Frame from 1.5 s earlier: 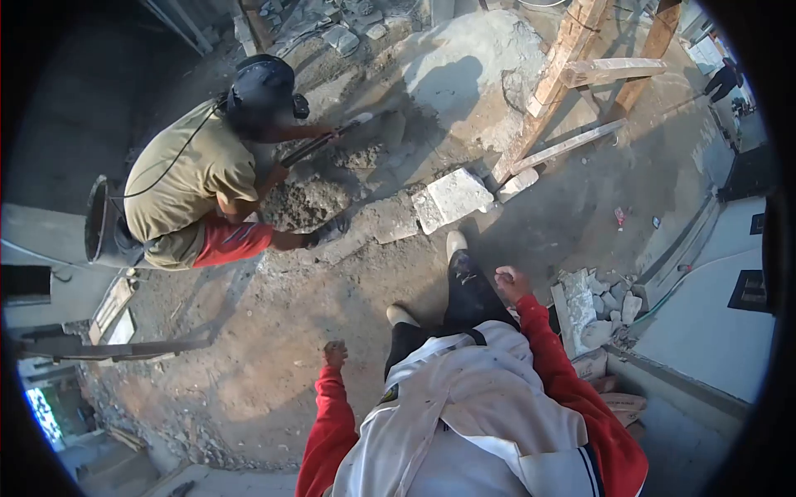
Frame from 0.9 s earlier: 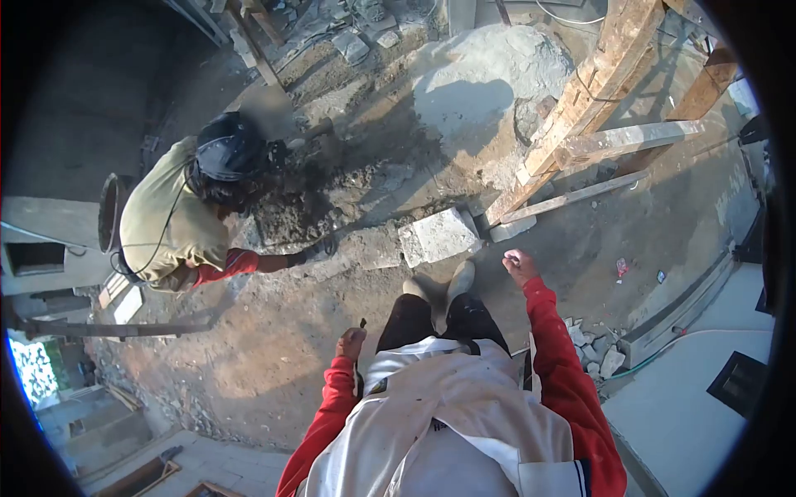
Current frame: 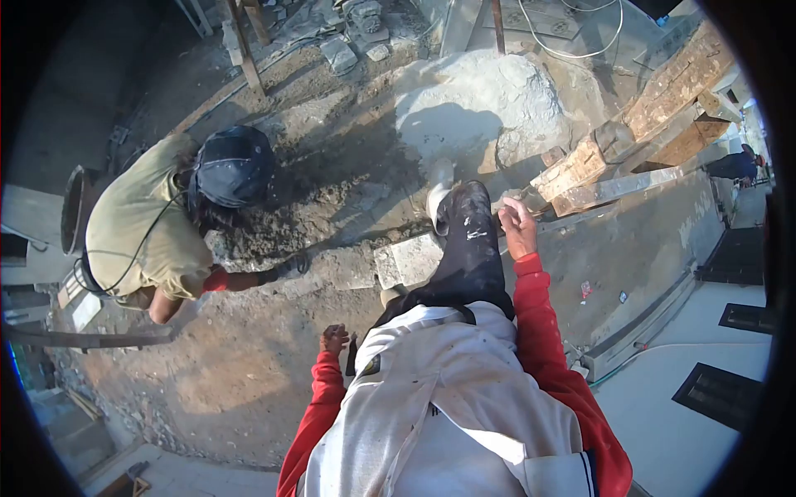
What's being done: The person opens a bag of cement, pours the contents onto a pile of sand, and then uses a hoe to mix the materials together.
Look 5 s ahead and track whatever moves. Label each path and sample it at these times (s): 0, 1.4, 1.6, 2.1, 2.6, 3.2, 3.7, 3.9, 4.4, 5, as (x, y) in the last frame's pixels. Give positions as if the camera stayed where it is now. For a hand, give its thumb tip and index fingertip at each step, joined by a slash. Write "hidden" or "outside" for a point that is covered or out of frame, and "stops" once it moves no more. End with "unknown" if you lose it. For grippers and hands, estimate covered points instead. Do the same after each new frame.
long-handled hoe: (499, 22) (499, 22) (499, 22) (499, 22) (492, 28) (494, 42) (470, 73) (457, 82) (470, 69) (566, 138)
left hand: (342, 321)/(342, 323) (402, 63)/(400, 65) (396, 37)/(393, 40) (438, 24)/(439, 22) outside (506, 21)/(504, 25) (459, 49)/(455, 50) (431, 72)/(429, 73) (423, 69)/(420, 67) (509, 113)/(506, 115)
right hand: (501, 209)/(505, 197) (502, 127)/(501, 131) (467, 165)/(473, 171) (472, 165)/(470, 170) (465, 49)/(467, 53) (503, 52)/(495, 55) (474, 51)/(476, 58) (458, 58)/(463, 63) (481, 36)/(482, 39) (571, 96)/(577, 105)

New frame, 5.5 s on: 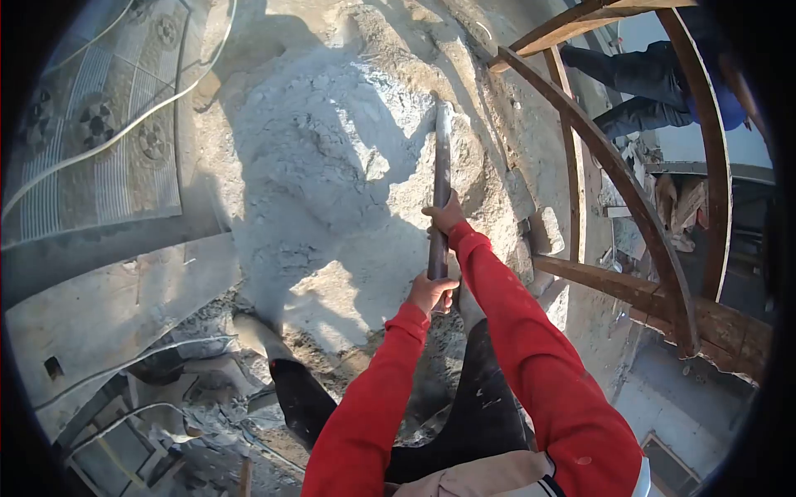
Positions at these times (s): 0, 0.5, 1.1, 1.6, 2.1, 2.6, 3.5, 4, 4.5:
long-handled hoe: (442, 189) (440, 290) (475, 194) (455, 241) (424, 310) (468, 105) (437, 317) (471, 163) (430, 290)
left hand: (458, 278)/(450, 280) (425, 417)/(417, 410) (498, 299)/(492, 298) (460, 326)/(454, 323) (411, 441)/(402, 432) (495, 188)/(476, 185) (426, 441)/(413, 427) (486, 247)/(474, 241) (429, 412)/(421, 403)
right hand: (427, 208)/(449, 190) (419, 306)/(427, 306) (467, 207)/(481, 195) (446, 251)/(456, 248) (409, 319)/(416, 320) (460, 121)/(477, 111) (420, 326)/(422, 328) (462, 162)/(476, 158) (418, 284)/(430, 278)

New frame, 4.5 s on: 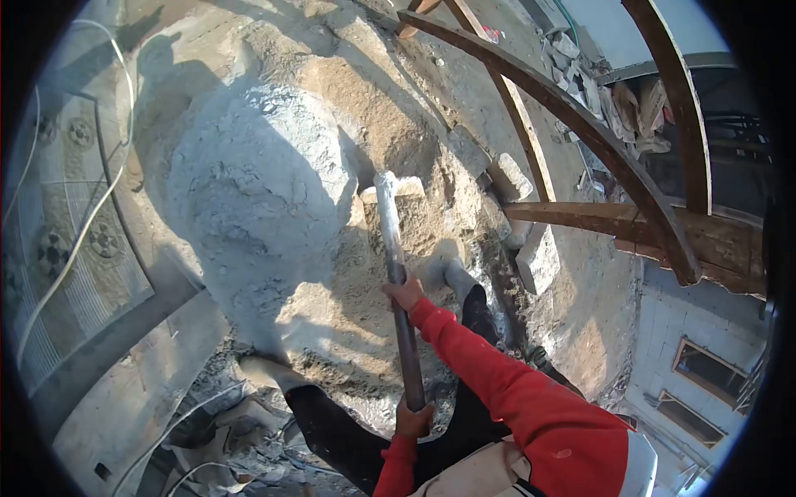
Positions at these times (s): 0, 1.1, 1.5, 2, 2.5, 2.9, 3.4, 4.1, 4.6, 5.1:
long-handled hoe: (398, 283) (437, 223) (462, 292) (484, 215) (451, 321) (424, 201) (432, 338) (388, 260) (447, 210) (396, 263)
left hand: (432, 403)/(423, 396) (433, 317)/(416, 306) (447, 412)/(430, 403) (458, 301)/(447, 281) (435, 440)/(417, 433) (438, 329)/(422, 314) (454, 441)/(435, 429) (417, 365)/(405, 363) (443, 345)/(421, 335) (421, 370)/(403, 366)
right hand: (380, 285)/(392, 273) (419, 236)/(427, 238) (446, 308)/(450, 312) (467, 206)/(472, 213) (431, 343)/(436, 345) (408, 199)/(415, 201) (414, 344)/(421, 337) (375, 260)/(383, 256) (422, 230)/(433, 222) (383, 268)/(396, 259)

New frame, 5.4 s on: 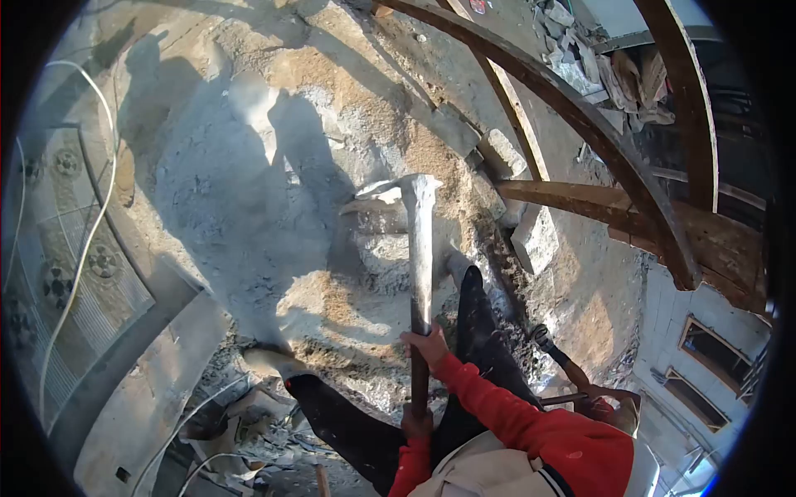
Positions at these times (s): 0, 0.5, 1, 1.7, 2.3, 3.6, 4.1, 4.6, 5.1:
long-handled hoe: (420, 298) (472, 225) (454, 216) (440, 173) (433, 285) (392, 245) (384, 309) (319, 287) (391, 325)
left hand: (430, 405)/(416, 405) (417, 337)/(407, 332) (430, 319)/(419, 312) (429, 274)/(415, 268) (442, 403)/(430, 392) (412, 397)/(395, 377) (438, 411)/(430, 406) (392, 381)/(379, 376) (473, 402)/(464, 397)
right hand: (404, 333)/(411, 322) (459, 245)/(452, 252) (437, 232)/(440, 234) (424, 178)/(432, 179) (414, 310)/(422, 298) (360, 257)/(371, 241) (367, 323)/(372, 312) (293, 319)/(299, 317) (367, 362)/(373, 360)

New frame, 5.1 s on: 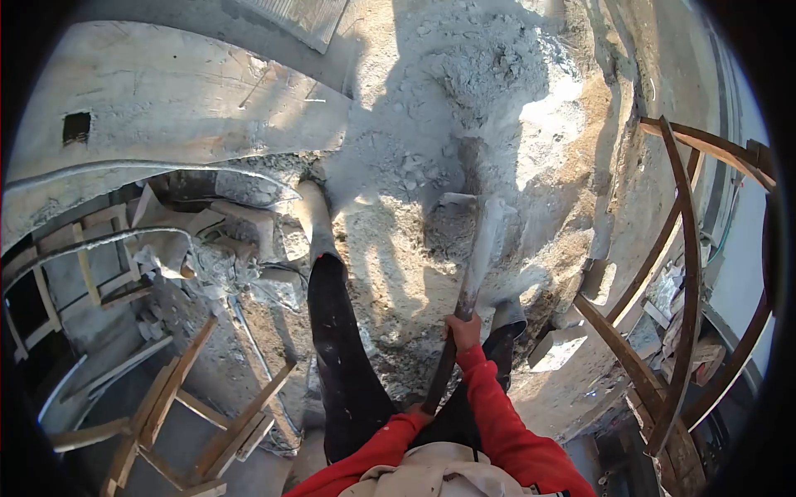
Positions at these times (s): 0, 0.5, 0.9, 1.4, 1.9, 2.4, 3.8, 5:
long-handled hoe: (466, 301) (406, 201) (444, 299) (388, 156) (448, 289) (385, 241) (495, 291) (466, 313)
left hand: (435, 410)/(428, 400) (426, 335)/(421, 335) (449, 415)/(439, 408) (406, 298)/(400, 295) (451, 415)/(441, 403) (401, 347)/(392, 345) (417, 399)/(406, 376) (390, 445)/(374, 428)
right hand: (447, 311)/(453, 315) (393, 197)/(405, 191) (427, 305)/(434, 296) (373, 155)/(389, 147) (427, 300)/(435, 289) (376, 226)/(383, 226) (493, 267)/(490, 273) (441, 323)/(447, 324)

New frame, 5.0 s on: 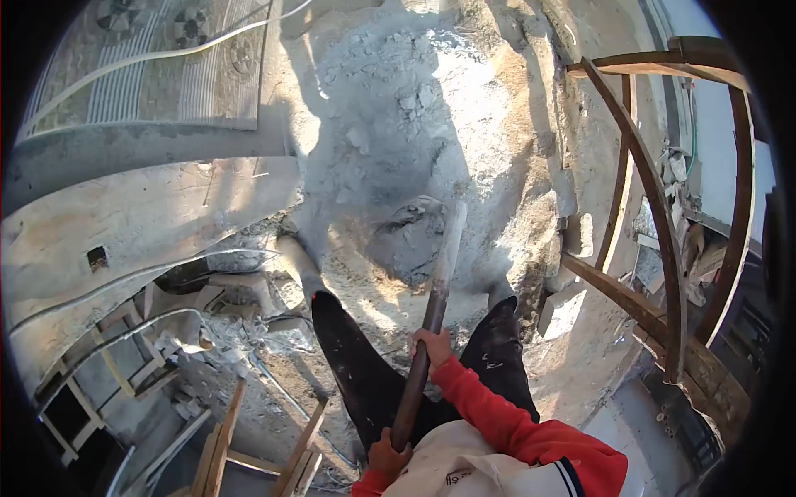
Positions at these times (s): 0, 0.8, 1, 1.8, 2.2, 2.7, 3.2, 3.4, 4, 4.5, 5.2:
long-handled hoe: (437, 308) (460, 159) (454, 208) (433, 110) (438, 206) (559, 114) (457, 140) (448, 198) (564, 113) (483, 167) (584, 118)
left hand: (410, 439)/(392, 428) (440, 258)/(429, 250) (430, 326)/(417, 317) (433, 205)/(420, 200) (423, 325)/(414, 314) (503, 254)/(487, 236) (447, 227)/(436, 227) (432, 314)/(421, 307) (530, 225)/(515, 210) (460, 253)/(451, 245) (554, 236)/(543, 223)
right hand: (416, 323)/(422, 323) (437, 165)/(457, 161) (434, 213)/(442, 215) (412, 128)/(435, 124) (423, 199)/(430, 202) (527, 139)/(551, 127) (432, 164)/(460, 155) (433, 189)/(442, 189) (541, 126)/(567, 116) (455, 194)/(489, 181) (573, 123)/(593, 109)

